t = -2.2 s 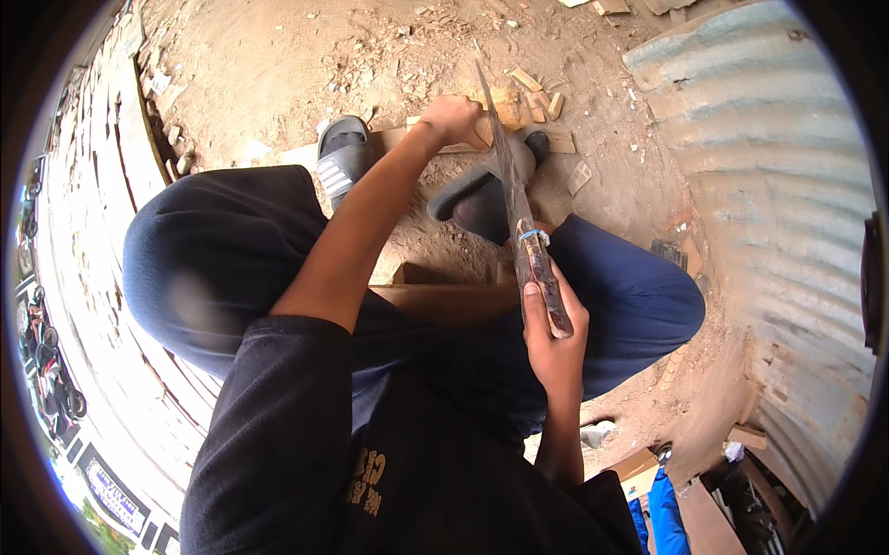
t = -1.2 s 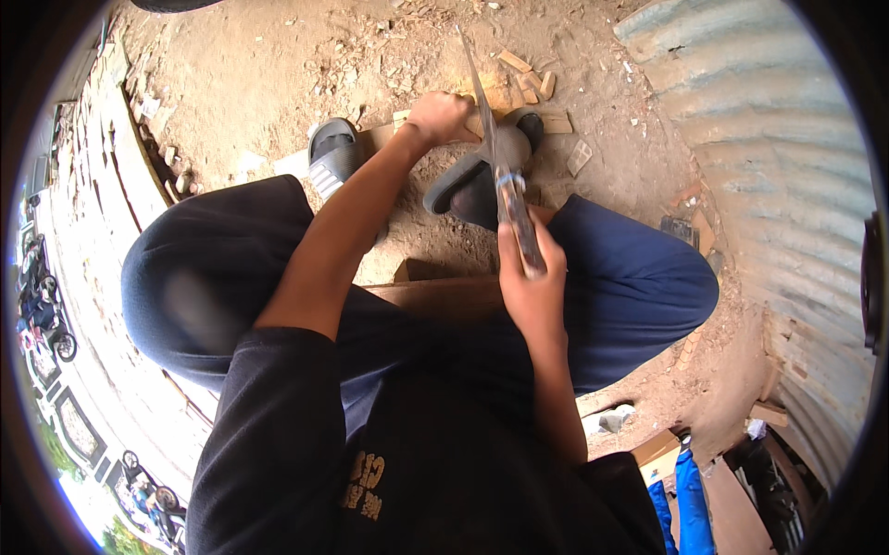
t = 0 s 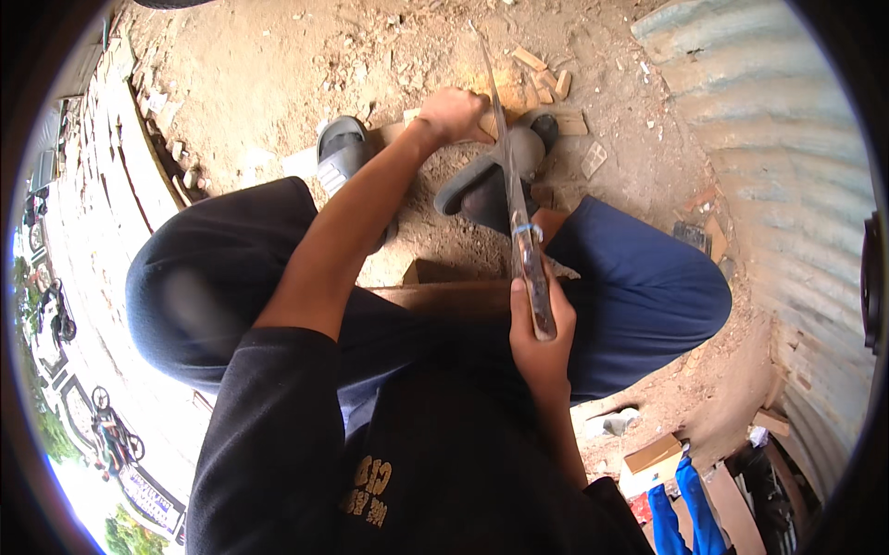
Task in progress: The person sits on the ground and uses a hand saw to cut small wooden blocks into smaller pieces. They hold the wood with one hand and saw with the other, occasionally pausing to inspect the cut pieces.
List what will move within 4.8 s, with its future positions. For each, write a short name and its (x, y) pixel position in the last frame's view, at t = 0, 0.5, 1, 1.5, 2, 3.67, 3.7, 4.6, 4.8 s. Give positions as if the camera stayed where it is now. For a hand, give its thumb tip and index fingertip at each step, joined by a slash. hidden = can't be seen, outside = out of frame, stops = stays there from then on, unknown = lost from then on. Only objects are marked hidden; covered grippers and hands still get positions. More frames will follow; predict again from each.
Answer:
hand saw: (518, 205) (505, 131) (515, 201) (506, 144) (521, 219) (523, 248) (521, 237) (547, 301) (536, 241)
right hand: (518, 263)/(530, 234) (506, 193)/(507, 191) (518, 260)/(527, 230) (506, 209)/(513, 193) (522, 292)/(538, 256) (523, 324)/(537, 294) (520, 321)/(534, 291) (545, 384)/(564, 345) (536, 335)/(546, 302)

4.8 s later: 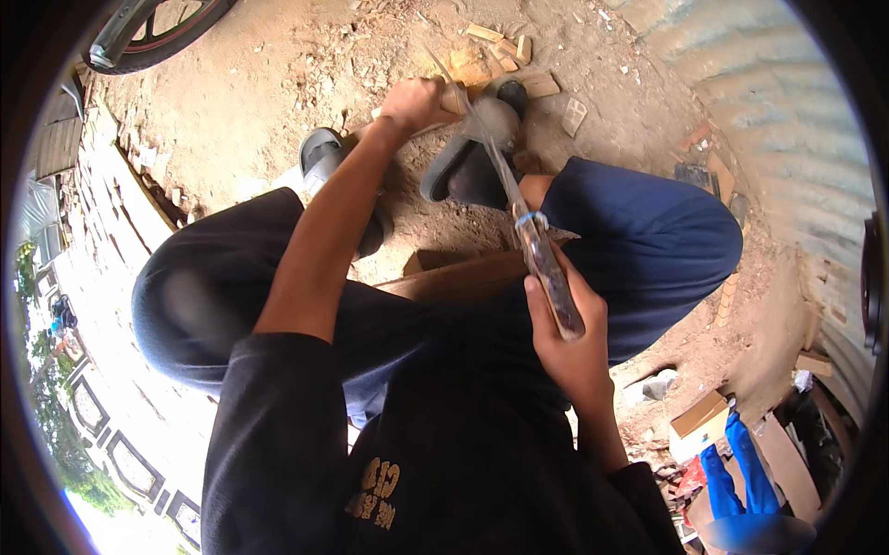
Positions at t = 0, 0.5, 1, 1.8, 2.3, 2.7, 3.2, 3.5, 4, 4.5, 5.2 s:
hand saw: (517, 198) (520, 232) (519, 220) (527, 238) (514, 228) (529, 252) (507, 197) (507, 199) (506, 200) (502, 199) (495, 193)
right hand: (535, 296)/(542, 261) (531, 312)/(546, 269) (535, 305)/(548, 265) (541, 333)/(553, 289) (528, 318)/(544, 272) (547, 348)/(559, 304) (518, 281)/(532, 244) (518, 280)/(535, 241) (516, 283)/(532, 243) (508, 289)/(529, 244) (499, 287)/(525, 236)

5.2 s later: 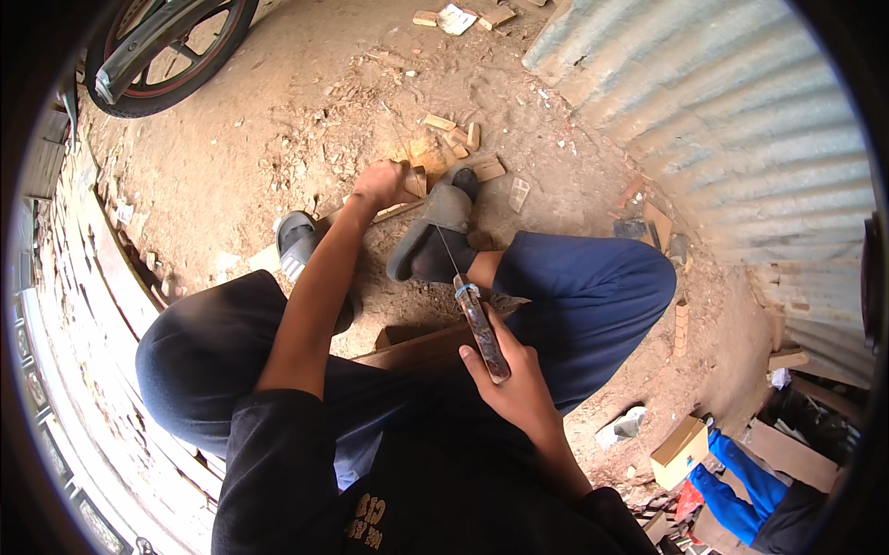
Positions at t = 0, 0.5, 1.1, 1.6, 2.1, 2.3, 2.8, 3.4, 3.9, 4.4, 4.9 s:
hand saw: (457, 272) (456, 269) (455, 270) (455, 274) (457, 265) (470, 260) (554, 248) (479, 287) (478, 296) (482, 316) (477, 297)
left hand: (420, 200)/(400, 176) (423, 195)/(399, 171) (422, 195)/(393, 174) (415, 181)/(399, 171) (418, 187)/(401, 170) (421, 194)/(400, 172) (423, 196)/(403, 169) (425, 196)/(404, 173) (425, 199)/(404, 175) (426, 201)/(405, 177) (431, 202)/(405, 180)
right hand: (466, 351)/(483, 306) (463, 346)/(481, 304) (461, 348)/(482, 303) (460, 351)/(481, 307) (475, 342)/(482, 305) (496, 336)/(498, 302) (574, 309)/(567, 288) (506, 369)/(514, 335) (509, 380)/(517, 344) (510, 407)/(518, 369) (501, 373)/(507, 338)

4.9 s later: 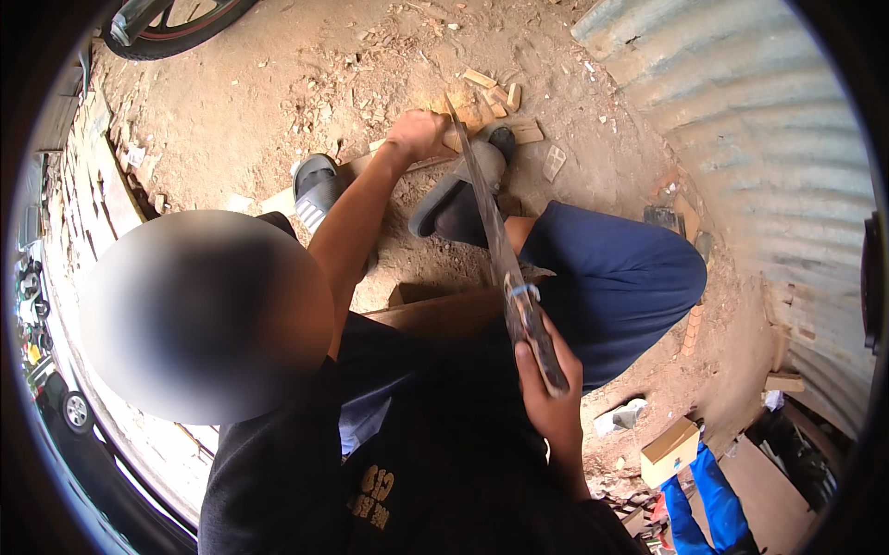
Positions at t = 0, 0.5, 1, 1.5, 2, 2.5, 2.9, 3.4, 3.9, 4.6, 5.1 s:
hand saw: (506, 264) (509, 275) (510, 273) (511, 280) (521, 281) (506, 261) (505, 266) (514, 276) (510, 276) (499, 253) (501, 270)
left hand: (460, 159)/(434, 134) (453, 158)/(434, 128) (452, 153)/(431, 128) (451, 158)/(434, 126) (452, 156)/(435, 125) (455, 156)/(429, 130) (450, 155)/(431, 127) (454, 145)/(431, 127) (449, 144)/(434, 127) (450, 153)/(429, 125) (449, 154)/(433, 123)
right hand: (523, 348)/(532, 311) (523, 358)/(536, 319) (523, 362)/(538, 319) (523, 367)/(537, 324) (535, 366)/(549, 324) (516, 345)/(528, 303) (520, 347)/(533, 306) (529, 364)/(542, 324) (522, 366)/(538, 321) (505, 333)/(524, 289) (508, 351)/(527, 306)

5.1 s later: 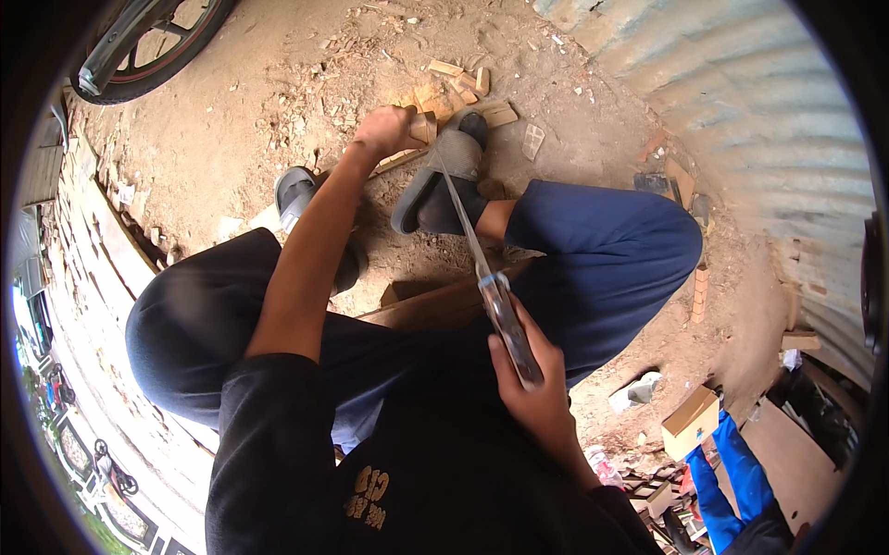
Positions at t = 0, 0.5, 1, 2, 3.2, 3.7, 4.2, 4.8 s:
right hand: (496, 338)/(511, 290) (499, 350)/(511, 302) (513, 345)/(526, 301) (480, 336)/(508, 273) (511, 343)/(526, 293) (516, 354)/(529, 306) (507, 340)/(517, 296) (513, 351)/(525, 304)

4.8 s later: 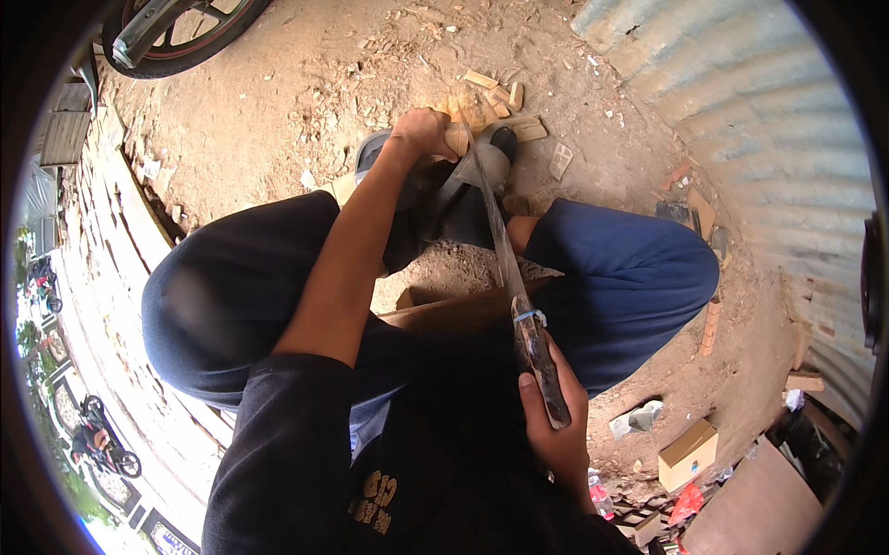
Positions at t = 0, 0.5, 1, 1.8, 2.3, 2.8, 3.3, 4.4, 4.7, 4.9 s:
hand saw: (514, 279) (499, 249) (513, 296) (511, 276) (516, 266) (512, 261) (500, 254) (488, 215) (488, 226) (501, 256)
left hand: (453, 161)/(441, 131) (457, 158)/(442, 132) (462, 155)/(440, 132) (454, 164)/(434, 136) (452, 153)/(429, 123) (437, 169)/(427, 127) (430, 167)/(430, 128) stops
right hand: (523, 367)/(540, 323) (507, 345)/(524, 302) (524, 382)/(540, 337) (528, 365)/(536, 322) (532, 353)/(544, 312) (531, 345)/(542, 300) (516, 336)/(529, 286) (501, 303)/(514, 261) (499, 298)/(511, 255) (509, 323)/(526, 280)

